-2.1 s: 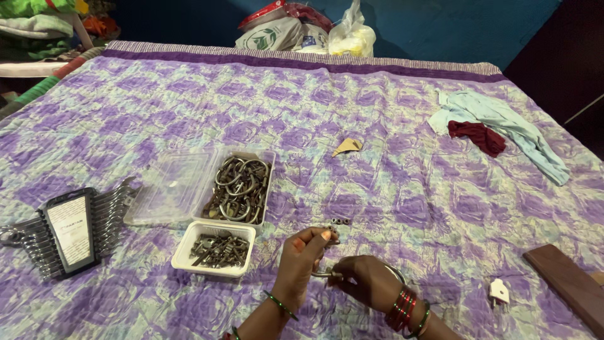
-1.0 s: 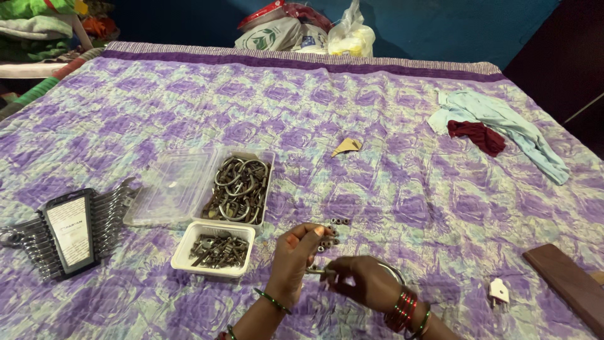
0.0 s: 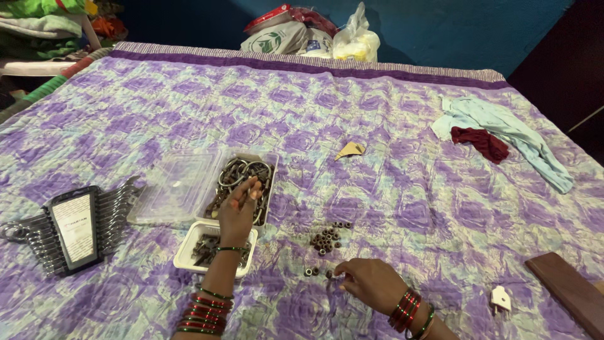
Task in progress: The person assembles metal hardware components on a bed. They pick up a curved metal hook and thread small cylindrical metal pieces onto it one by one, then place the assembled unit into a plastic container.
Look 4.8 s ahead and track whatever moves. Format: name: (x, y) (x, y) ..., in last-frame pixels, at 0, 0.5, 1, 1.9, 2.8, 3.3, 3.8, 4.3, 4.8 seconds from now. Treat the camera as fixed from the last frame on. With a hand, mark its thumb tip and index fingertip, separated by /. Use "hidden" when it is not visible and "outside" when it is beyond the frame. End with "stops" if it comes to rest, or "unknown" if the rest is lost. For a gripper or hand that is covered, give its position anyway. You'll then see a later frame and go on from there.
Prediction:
curved metal hook with nut: (251, 189) (254, 202) hidden hidden (247, 216) stops
small cylindrical metal nut: (315, 271) (315, 271) (315, 271) (315, 271) hidden hidden (339, 255) (341, 254) (422, 206)
left hand: (257, 191)/(255, 179) (255, 205)/(254, 184) (255, 215)/(233, 196) (260, 212)/(229, 195) (330, 268)/(327, 240) (318, 258)/(321, 246) (336, 264)/(342, 244) (344, 269)/(344, 248) (314, 270)/(315, 252)
right hand: (342, 286)/(339, 274) (344, 288)/(340, 275) (347, 286)/(342, 274) (344, 286)/(341, 275) (353, 281)/(350, 267) (354, 280)/(353, 265) (346, 275)/(342, 262) (342, 258)/(339, 260) (430, 205)/(417, 208)

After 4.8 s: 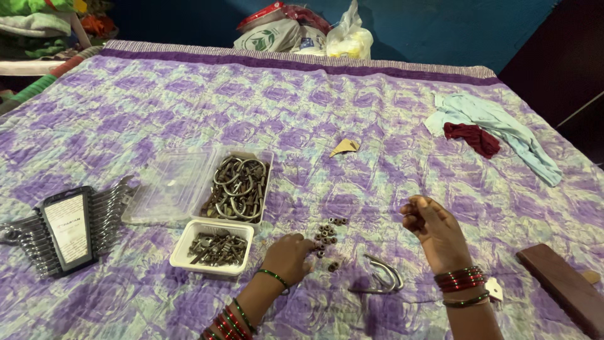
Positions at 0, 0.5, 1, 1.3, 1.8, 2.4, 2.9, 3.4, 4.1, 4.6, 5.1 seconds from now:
curved metal hook: (387, 271) (387, 271) (379, 269) (381, 276) (361, 266) (346, 257) (353, 251) (347, 243) (336, 247) (325, 240) (314, 233)
curved metal hook: (380, 287) (380, 287) (380, 287) (376, 291) (350, 278) (343, 270) (362, 258) (361, 262) (366, 247) (370, 238) (376, 229)
small cylindrical metal nut: (415, 201) hidden hidden hidden hidden hidden hidden hidden hidden hidden (375, 230)
left hand: (310, 267)/(311, 249) (303, 265)/(305, 257) (306, 265)/(304, 257) (305, 263)/(306, 255) (305, 251)/(305, 249) (335, 262)/(330, 248) (340, 266)/(340, 263) (338, 255)/(337, 250) (345, 259)/(345, 257) (342, 258)/(334, 243) (332, 249)/(325, 234)
right hand: (423, 200)/(410, 203) (370, 246)/(376, 258) (379, 275)/(388, 267) (379, 271)/(391, 269) (364, 252)/(369, 248) (355, 257)/(363, 255) (366, 239)/(369, 246) (367, 242)/(367, 251) (362, 239)/(352, 245) (352, 249)/(345, 249) (378, 227)/(370, 223)

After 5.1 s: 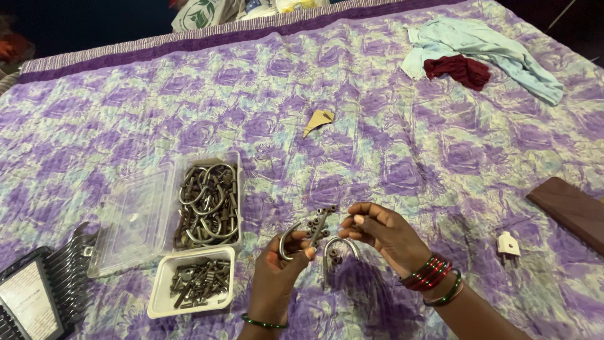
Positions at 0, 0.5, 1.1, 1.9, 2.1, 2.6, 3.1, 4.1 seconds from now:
curved metal hook: (288, 242) (292, 240) (297, 240) (302, 241) (302, 241) stops
small cylindrical metal nut: (357, 220) (356, 220) (355, 216) (345, 226) (346, 226) (346, 235) stops
left hand: (312, 252)/(304, 235) (315, 251)/(310, 236) (321, 251)/(316, 240) (325, 256)/(319, 243) (324, 255)/(319, 243) (321, 255)/(316, 243) (319, 250)/(312, 244) (317, 249)/(312, 242)
right hand: (359, 217)/(351, 213) (360, 221)/(350, 212) (364, 216)/(348, 206) (349, 231)/(337, 221) (350, 232)/(337, 221) (352, 232)/(339, 234) (349, 230)/(342, 228) (352, 227)/(340, 232)

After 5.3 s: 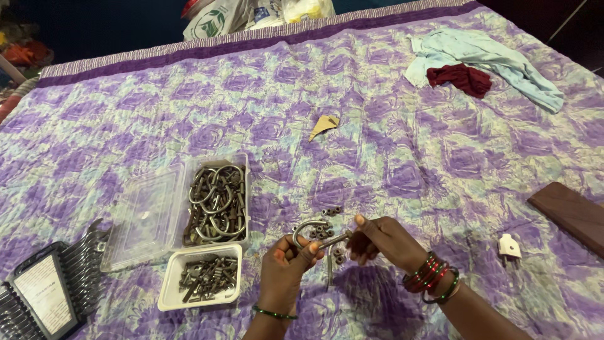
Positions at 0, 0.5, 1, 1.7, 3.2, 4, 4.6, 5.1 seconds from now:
right hand: (357, 218)/(351, 247) (359, 230)/(348, 222) (353, 239)/(343, 231) (356, 235)/(347, 224) (355, 225)/(347, 241) (347, 236)/(338, 237) (348, 232)/(350, 251) (348, 232)/(348, 253)

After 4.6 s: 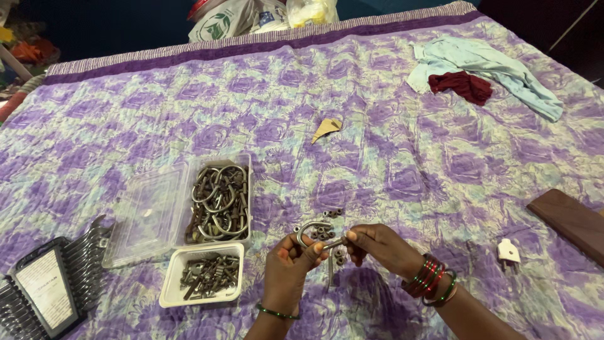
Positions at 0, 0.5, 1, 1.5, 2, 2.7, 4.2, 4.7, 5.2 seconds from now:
right hand: (349, 232)/(350, 252) (349, 233)/(348, 254) (348, 234)/(347, 255) (348, 232)/(348, 251) (347, 234)/(348, 250) (346, 241)/(340, 250) (346, 237)/(346, 256) (346, 237)/(344, 253) (349, 233)/(340, 243)

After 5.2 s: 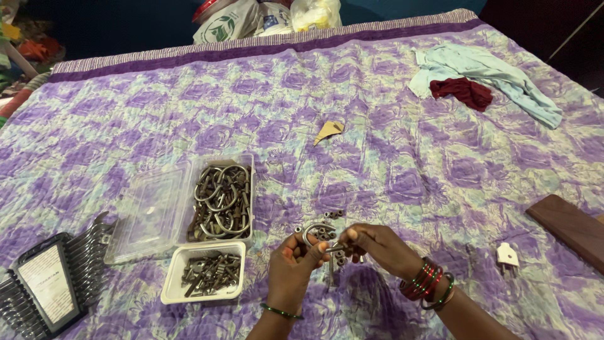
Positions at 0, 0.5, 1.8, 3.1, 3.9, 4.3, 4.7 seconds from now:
curved metal hook: (309, 234) (309, 233) (311, 234) (321, 235) (318, 243) (319, 241) (305, 231)
small cylindrical metal nut: (343, 243) (343, 243) (339, 247) (339, 247) (342, 246) (341, 245) (328, 239)
left hand: (324, 244)/(317, 244) (323, 242)/(317, 244) (327, 244)/(319, 246) (329, 250)/(326, 245) (319, 246)/(321, 242) (324, 246)/(325, 244) (311, 240)/(310, 236)
right hand: (350, 233)/(342, 243) (348, 245)/(341, 243) (343, 245)/(344, 262) (341, 246)/(341, 254) (342, 248)/(339, 244) (345, 242)/(346, 253) (343, 240)/(343, 247)

